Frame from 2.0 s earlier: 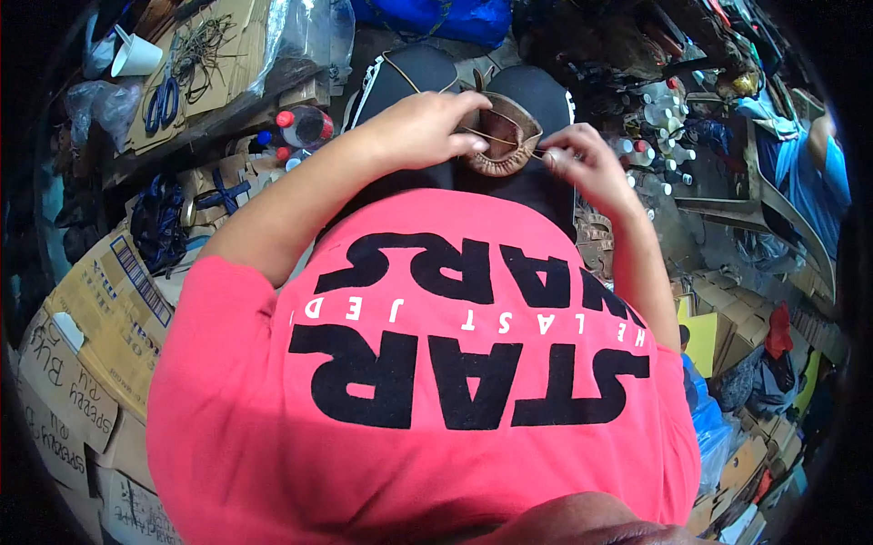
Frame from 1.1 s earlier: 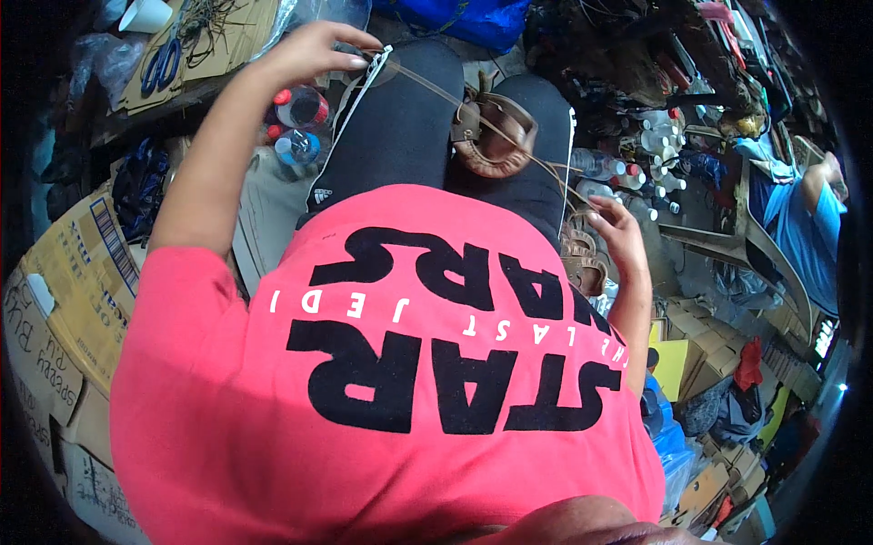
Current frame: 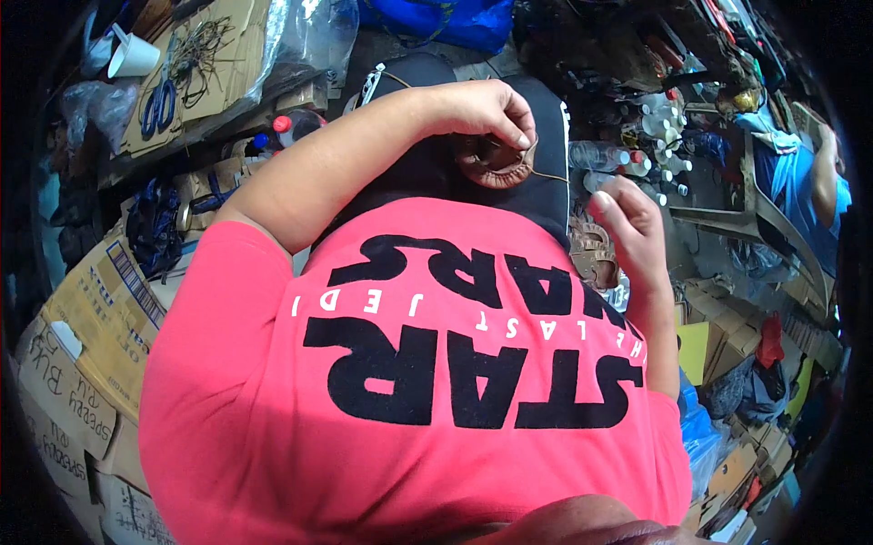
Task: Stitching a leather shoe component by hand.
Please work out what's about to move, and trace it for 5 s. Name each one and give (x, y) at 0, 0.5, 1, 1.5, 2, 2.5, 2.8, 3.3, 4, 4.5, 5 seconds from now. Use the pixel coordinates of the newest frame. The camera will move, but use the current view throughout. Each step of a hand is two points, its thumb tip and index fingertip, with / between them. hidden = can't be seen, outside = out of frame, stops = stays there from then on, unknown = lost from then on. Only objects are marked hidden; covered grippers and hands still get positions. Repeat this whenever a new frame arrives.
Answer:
tan stitching thread: (548, 176) (543, 174) (534, 172) (531, 173) (532, 173) (527, 165) (503, 154) (496, 134) (426, 81) (483, 115) (484, 116)
right hand: (592, 199)/(593, 207) (568, 185)/(556, 171) (554, 197)/(544, 176) (550, 197)/(541, 177) (554, 182)/(542, 170) (539, 181)/(534, 167) (544, 191)/(536, 177) (555, 186)/(534, 170) (545, 185)/(531, 167) stops

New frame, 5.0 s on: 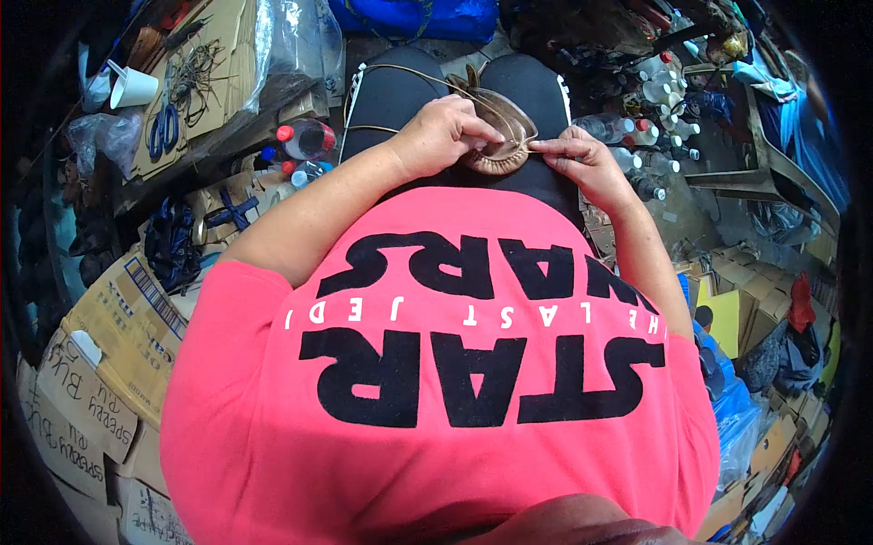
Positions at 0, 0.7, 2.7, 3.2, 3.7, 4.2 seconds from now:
tan stitching thread: (477, 98) (423, 75) (471, 118) (473, 125) (527, 135) (478, 138)
left hand: (475, 143)/(499, 137) (506, 141)/(511, 134) (318, 101)/(311, 95) (343, 72)/(343, 56) (514, 135)/(514, 124) (509, 140)/(518, 138)
right hand: (546, 163)/(532, 143) (535, 150)/(540, 147) (616, 175)/(611, 170) (629, 188)/(623, 178) (548, 134)/(541, 123) (536, 158)/(532, 145)

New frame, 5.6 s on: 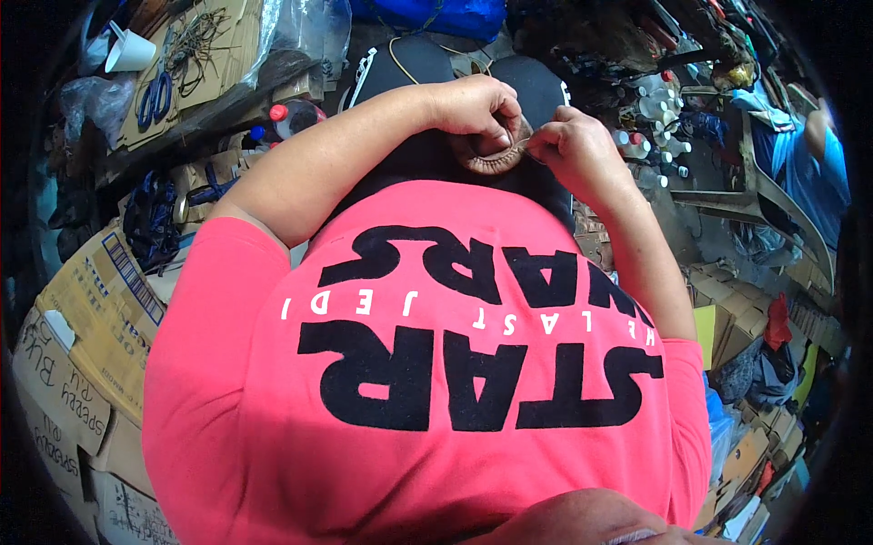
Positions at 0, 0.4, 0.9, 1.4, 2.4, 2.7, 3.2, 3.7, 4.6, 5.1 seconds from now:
brown leather shoe upper: (492, 144) (495, 139) (491, 126) (491, 126) (490, 115) (503, 92) (495, 108) (506, 114) (494, 131) (490, 131)
tan stitching thread: (404, 65) (517, 146) (519, 133) (505, 124) (499, 126) (508, 110) (395, 83) (398, 81) (444, 122) (444, 122)
left hand: (498, 147)/(509, 139) (494, 134)/(495, 115) (440, 44)/(457, 61) (412, 43)/(421, 74) (458, 135)/(479, 115) (475, 135)/(480, 104) (486, 165)/(494, 143) (486, 170)/(493, 152) (528, 126)/(535, 127) (527, 128)/(538, 132)
right hand: (541, 150)/(538, 146) (543, 148)/(538, 148) (623, 115)/(601, 113) (622, 149)/(606, 171) (520, 144)/(531, 145) (543, 137)/(546, 156) (525, 123)/(533, 118) (541, 158)/(554, 162) (559, 147)/(552, 138) (551, 146)/(547, 134)

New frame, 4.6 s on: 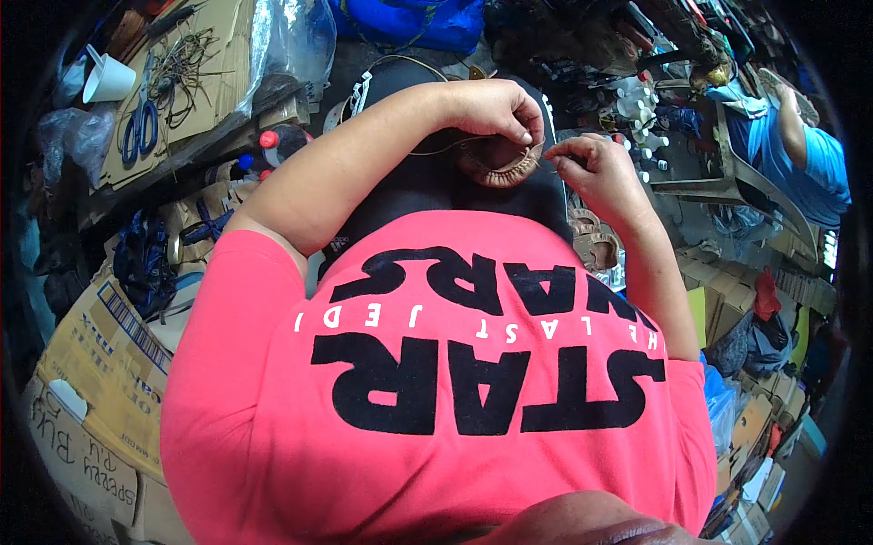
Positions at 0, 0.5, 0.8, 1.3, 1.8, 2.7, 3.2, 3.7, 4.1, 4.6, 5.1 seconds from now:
brown leather shoe upper: (499, 153) (495, 152) (498, 155) (496, 157) (503, 143) (503, 146) (503, 151) (505, 138) (510, 144) (511, 141) (511, 134)
tan stitching thread: (450, 146) (450, 146) (456, 149) (525, 143) (400, 99) (402, 95) (405, 96) (407, 93) (521, 168) (545, 175) (552, 190)
left hand: (529, 144)/(534, 144) (527, 146)/(536, 148) (520, 155)/(535, 152) (506, 141)/(528, 137) (473, 152)/(495, 145) (486, 150)/(501, 147) (499, 151)/(512, 146) (500, 157)/(505, 150) (497, 156)/(500, 148) (506, 161)/(506, 156) (529, 179)/(504, 161)
right hand: (560, 164)/(552, 154) (552, 163)/(548, 152) (558, 168)/(544, 159) (540, 171)/(536, 158) (544, 187)/(533, 163) (550, 173)/(529, 160) (539, 171)/(524, 158) (530, 169)/(523, 155) (535, 173)/(537, 170) (578, 193)/(580, 193) (585, 174)/(588, 174)

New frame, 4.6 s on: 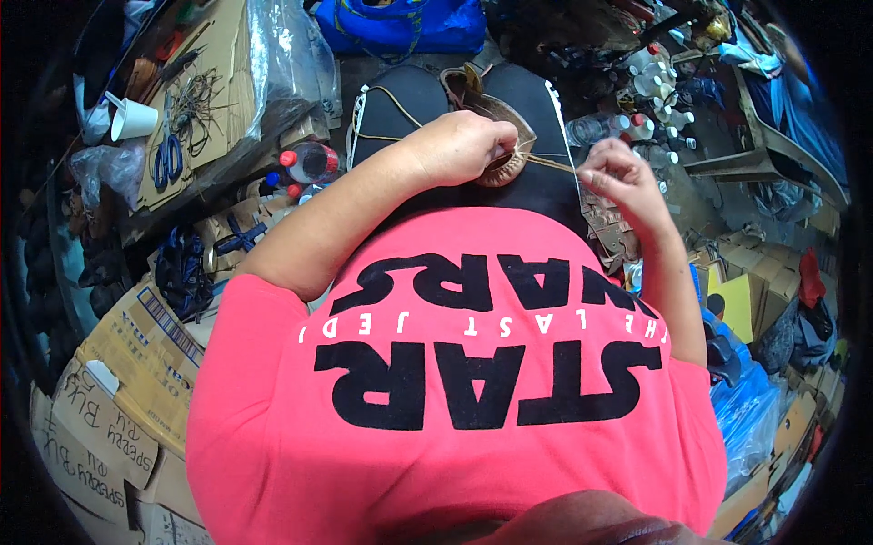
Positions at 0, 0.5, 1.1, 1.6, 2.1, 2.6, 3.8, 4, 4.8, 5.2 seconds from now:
tan stitching thread: (546, 162) (552, 175) (551, 163) (393, 99) (492, 152) (515, 157) (519, 157) (521, 157) (539, 156) (471, 128)
left hand: (502, 152)/(503, 148) (528, 168)/(501, 153) (529, 171)/(498, 155) (496, 150)/(495, 145) (449, 132)/(452, 124) (484, 157)/(486, 147) (493, 155)/(497, 151) (486, 154)/(493, 152) (482, 156)/(486, 148) (428, 151)/(430, 148)
right hand: (582, 176)/(585, 176) (584, 154)/(588, 154) (575, 175)/(584, 171) (544, 160)/(538, 156) (560, 158)/(558, 153) (551, 165)/(546, 162) (547, 167)/(544, 167) (550, 168)/(547, 168) (604, 90)/(588, 91) (513, 134)/(524, 136)

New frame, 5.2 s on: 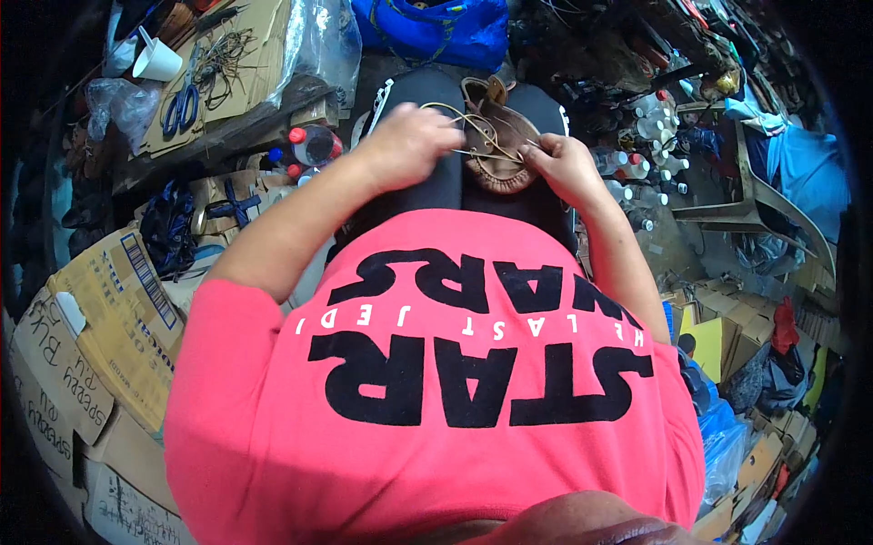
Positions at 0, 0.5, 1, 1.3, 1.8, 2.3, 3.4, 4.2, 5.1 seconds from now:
tan stitching thread: (484, 136) (543, 164) (492, 144) (495, 151) (529, 162) (521, 167) (511, 168) (520, 154) (380, 112)
left hand: (441, 149)/(443, 147) (461, 96)/(471, 121) (171, 88)/(167, 87) (420, 118)/(434, 93) (516, 159)/(519, 149) (512, 166)/(526, 168) (406, 100)/(404, 101) (395, 40)/(392, 57) (466, 170)/(487, 129)
right hand: (522, 149)/(531, 154) (674, 161)/(639, 135) (698, 259)/(701, 258) (606, 221)/(597, 207) (549, 168)/(546, 159) (547, 186)/(538, 175) (758, 245)/(749, 238) (621, 258)/(628, 262) (515, 152)/(522, 148)

